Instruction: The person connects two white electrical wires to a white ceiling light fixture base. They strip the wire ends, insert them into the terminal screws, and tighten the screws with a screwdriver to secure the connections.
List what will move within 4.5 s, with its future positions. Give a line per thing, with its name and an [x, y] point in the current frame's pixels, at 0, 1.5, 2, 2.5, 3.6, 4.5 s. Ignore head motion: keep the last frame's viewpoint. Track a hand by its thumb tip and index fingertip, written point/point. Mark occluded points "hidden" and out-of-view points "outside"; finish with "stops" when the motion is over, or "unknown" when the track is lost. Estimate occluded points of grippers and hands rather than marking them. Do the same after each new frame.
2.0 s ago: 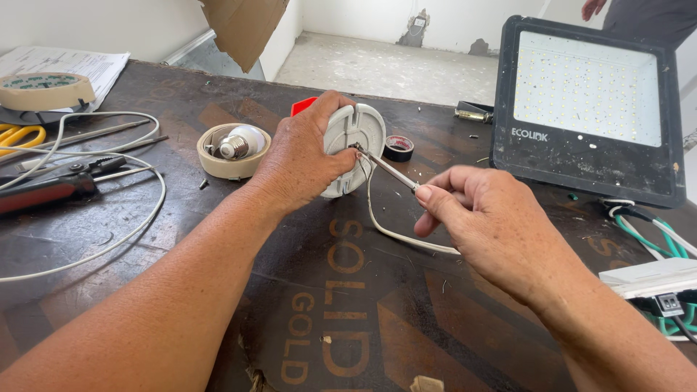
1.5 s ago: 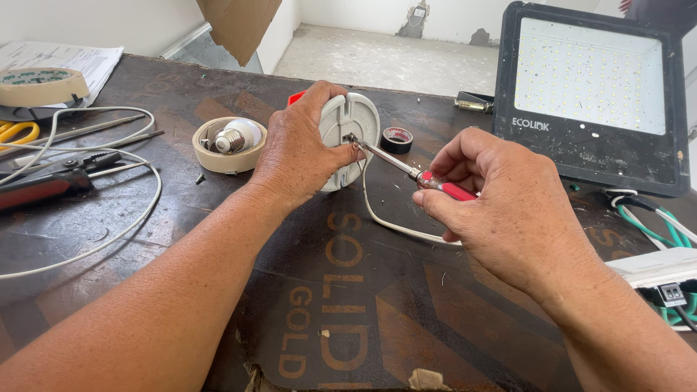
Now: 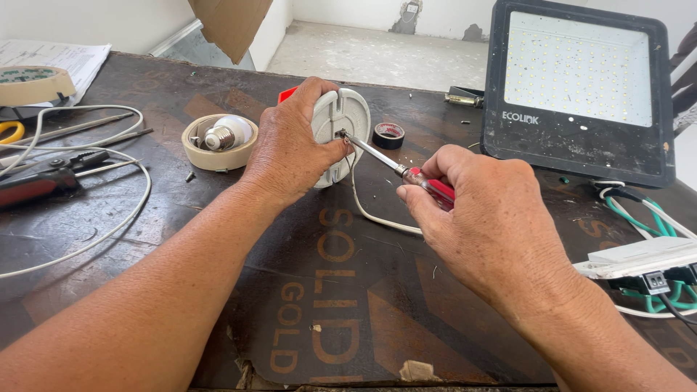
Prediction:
right hand: [408, 193]/[427, 194] [403, 202]/[422, 193] [399, 198]/[420, 188] [413, 191]/[419, 202] [411, 204]/[430, 175] [411, 201]/[427, 178]

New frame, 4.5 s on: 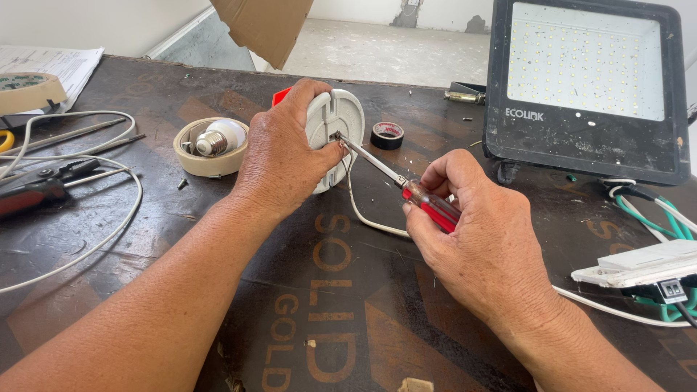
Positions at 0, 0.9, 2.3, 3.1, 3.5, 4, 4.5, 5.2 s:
white round light fixture base: [332, 139] [334, 139] [321, 143] [314, 147] stops
red-handled screwdriver: [409, 188] [408, 189] [410, 181] [399, 172] [403, 186] [403, 179] [401, 185] [399, 193]
left hand: [348, 147]/[331, 98] [347, 147]/[331, 98] [297, 79]/[344, 110] [306, 93]/[343, 105] [309, 96]/[346, 102] [307, 95]/[344, 103] [308, 93]/[343, 101] [314, 93]/[342, 115]
right hand: [409, 208]/[425, 185] [408, 208]/[424, 192] [408, 196]/[419, 186] [402, 196]/[419, 177] [407, 180]/[411, 203] [404, 192]/[425, 199] [397, 209]/[418, 192] [394, 222]/[409, 206]

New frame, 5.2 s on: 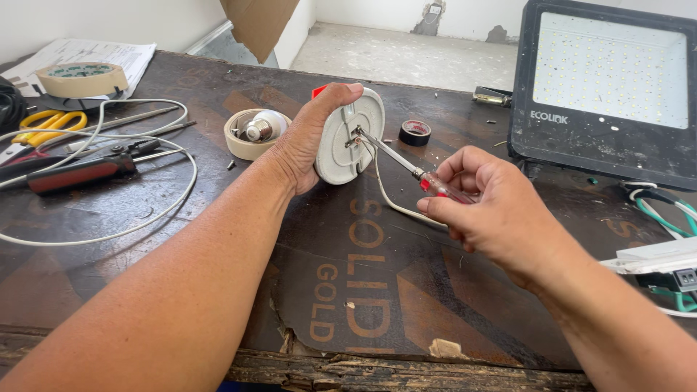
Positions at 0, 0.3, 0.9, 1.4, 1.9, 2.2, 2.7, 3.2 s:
white round light fixture base: [350, 136] [353, 137] [356, 134] [352, 135] [350, 145] [354, 130] [336, 116] [374, 136]
red-handled screwdriver: [428, 181] [434, 180] [436, 173] [428, 170] [456, 150] [462, 150] [463, 194] [441, 249]
white two-core electrical wire: [407, 211] [412, 214] [411, 214] [411, 213] [424, 219] [425, 219] [419, 204] [435, 224]
left hand: [356, 87]/[376, 110] [342, 73]/[372, 104] [354, 84]/[372, 104] [346, 82]/[364, 99] [330, 95]/[366, 108] [326, 72]/[366, 90] [305, 62]/[345, 79] [341, 80]/[385, 95]
right hand: [423, 206]/[436, 194] [431, 198]/[442, 188] [431, 185]/[444, 189] [425, 193]/[441, 173] [456, 161]/[471, 163] [470, 164]/[469, 161] [469, 214]/[471, 203] [462, 150]/[466, 143]

